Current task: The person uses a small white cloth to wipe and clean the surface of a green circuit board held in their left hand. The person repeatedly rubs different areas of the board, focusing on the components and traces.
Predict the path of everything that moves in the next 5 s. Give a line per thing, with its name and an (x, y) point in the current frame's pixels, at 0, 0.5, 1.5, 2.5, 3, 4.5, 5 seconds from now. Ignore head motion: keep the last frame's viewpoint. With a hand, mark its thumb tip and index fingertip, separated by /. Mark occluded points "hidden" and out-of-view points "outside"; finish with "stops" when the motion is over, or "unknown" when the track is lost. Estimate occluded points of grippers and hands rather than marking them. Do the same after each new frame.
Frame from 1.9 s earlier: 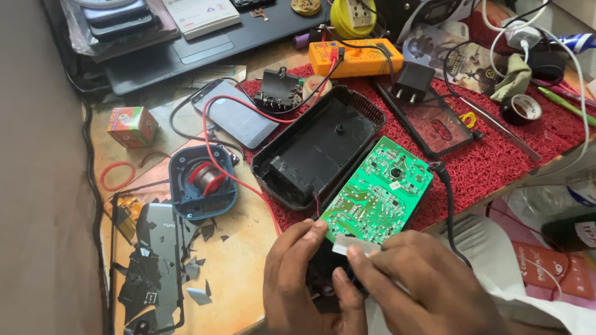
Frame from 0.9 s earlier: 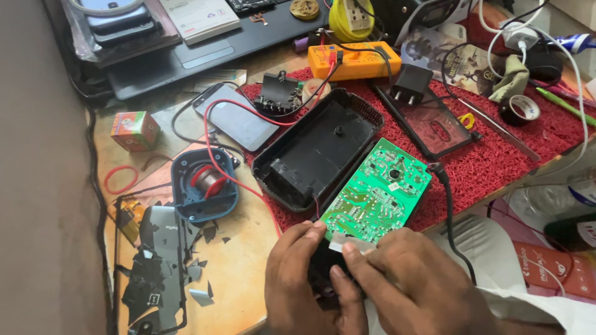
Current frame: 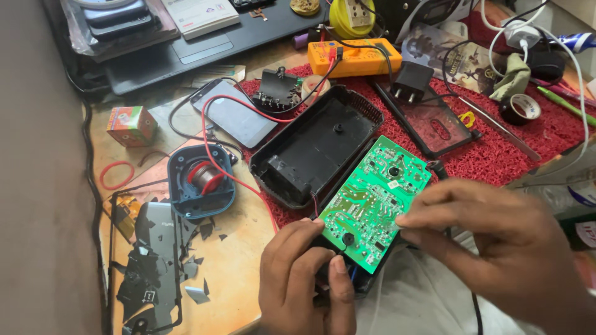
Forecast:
small flat silver-white blade: (380, 242) (417, 243) (424, 210) (397, 187) (394, 197) (396, 239) (373, 246)
left hand: (336, 256)/(330, 252) (309, 248)/(299, 244) (334, 256)/(292, 220) (273, 176)/(247, 154) (284, 169)/(261, 148) (341, 240)/(341, 238) (346, 241)/(352, 231)
right hand: (410, 243)/(401, 217) (433, 254)/(439, 233) (425, 219)/(420, 203) (394, 195)/(391, 185) (387, 203)/(383, 188) (415, 252)/(421, 233) (397, 257)/(398, 241)

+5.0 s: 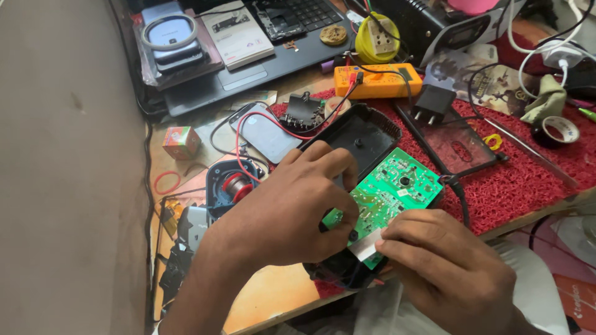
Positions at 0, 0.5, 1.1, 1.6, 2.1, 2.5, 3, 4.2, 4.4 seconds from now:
small flat silver-white blade: (367, 245) (375, 199) (341, 226) (343, 229) (348, 220) (346, 225) (345, 224) (359, 244) (357, 243)
left hand: (342, 238)/(348, 230) (331, 252)/(319, 239) (377, 265)/(312, 232) (377, 266)/(320, 242) (378, 265)/(327, 247) (377, 266)/(330, 248) (375, 264)/(328, 247) (371, 261)/(345, 253) (364, 257)/(345, 251)
right hand: (391, 258)/(388, 240) (395, 199)/(375, 191) (349, 215)/(336, 218) (354, 216)/(339, 220) (360, 213)/(344, 208) (365, 219)/(348, 212) (364, 221)/(351, 212) (374, 252)/(376, 242) (373, 252)/(374, 242)

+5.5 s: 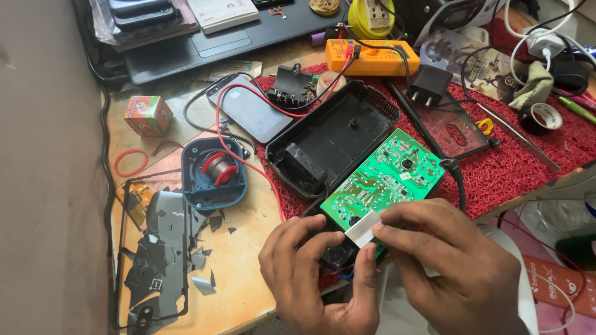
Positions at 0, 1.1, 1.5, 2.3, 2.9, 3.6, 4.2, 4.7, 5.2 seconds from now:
small flat silver-white blade: (364, 229) (365, 229) (364, 230) (365, 226) (364, 226) (363, 227) (369, 219) (370, 209) (366, 209)
left hand: (370, 246)/(339, 239) (373, 248)/(346, 241) (371, 247)/(344, 242) (372, 247)/(348, 244) (372, 247)/(348, 244) (372, 248)/(349, 247) (376, 249)/(353, 244) (364, 259)/(348, 250) (387, 270)/(322, 218)
right hand: (388, 243)/(382, 227) (391, 240)/(390, 225) (392, 241)/(385, 227) (394, 238)/(386, 221) (396, 239)/(386, 222) (393, 237)/(383, 218) (386, 227)/(381, 206) (378, 242)/(376, 204) (374, 245)/(370, 213)

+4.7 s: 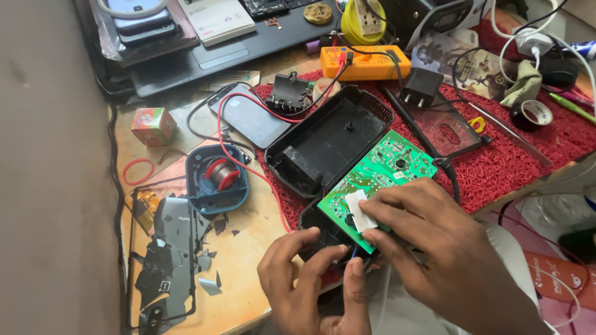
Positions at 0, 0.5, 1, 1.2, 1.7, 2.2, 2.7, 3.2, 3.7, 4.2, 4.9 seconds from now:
left hand: (358, 259)/(341, 251) (380, 269)/(314, 221) (371, 267)/(306, 222) (371, 267)/(304, 222) (371, 268)/(302, 223) (371, 268)/(300, 222) (372, 268)/(296, 222) (375, 267)/(285, 221) (377, 267)/(285, 221) (376, 267)/(290, 220) (376, 267)/(290, 221)
right hand: (369, 242)/(365, 205) (366, 245)/(360, 214) (363, 237)/(358, 211) (366, 249)/(359, 223) (370, 251)/(361, 225) (371, 249)/(359, 221) (369, 243)/(357, 215) (381, 243)/(361, 214) (382, 244)/(366, 214) (386, 254)/(369, 216) (385, 249)/(363, 212)

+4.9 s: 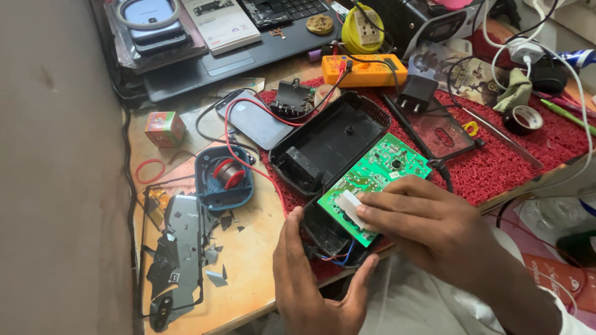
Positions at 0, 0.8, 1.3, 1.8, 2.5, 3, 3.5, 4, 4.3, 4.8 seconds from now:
small flat silver-white blade: (352, 207) (371, 193) (373, 203) (372, 207) (365, 207) (356, 204) stops
left hand: (373, 259)/(291, 214) (344, 228)/(338, 201) (344, 223)/(340, 207) (353, 222)/(339, 210) (341, 212)/(335, 207) (337, 214)/(332, 208) (330, 213)/(326, 206) (319, 211)/(314, 207) (315, 213)/(309, 212) (303, 215)/(308, 215)
right hand: (381, 241)/(360, 205) (394, 222)/(388, 193) (387, 215)/(386, 200) (383, 213)/(379, 200) (373, 211)/(365, 200) (365, 203)/(363, 193) (364, 200)/(360, 191) (363, 201)/(360, 196) stops

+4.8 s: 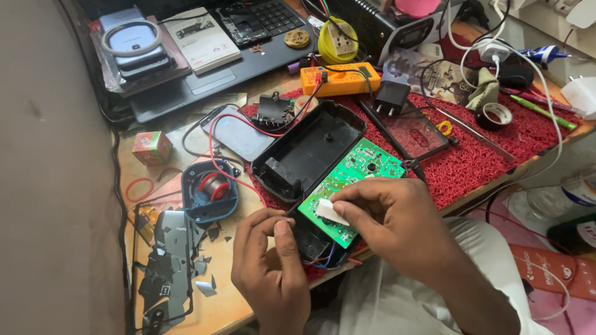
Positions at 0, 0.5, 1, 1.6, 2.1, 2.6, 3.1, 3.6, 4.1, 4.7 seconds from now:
small flat silver-white blade: (332, 212) (327, 212) (330, 212) (332, 214) (334, 204) (364, 239) (418, 208) (387, 156) (378, 156) (378, 155)
left hand: (280, 224)/(286, 223) (303, 226)/(276, 207) (353, 268)/(260, 207) (353, 266)/(258, 205) (351, 266)/(256, 205) (349, 277)/(277, 217) (315, 275)/(281, 255) (394, 239)/(365, 200) (383, 222)/(377, 187) (383, 222)/(370, 184)
right hand: (337, 206)/(333, 202) (334, 208)/(330, 203) (339, 210)/(333, 204) (338, 210)/(330, 206) (342, 201)/(334, 196) (384, 250)/(371, 225) (435, 217)/(433, 204) (403, 163)/(397, 148) (390, 159)/(383, 148) (392, 158)/(385, 148)

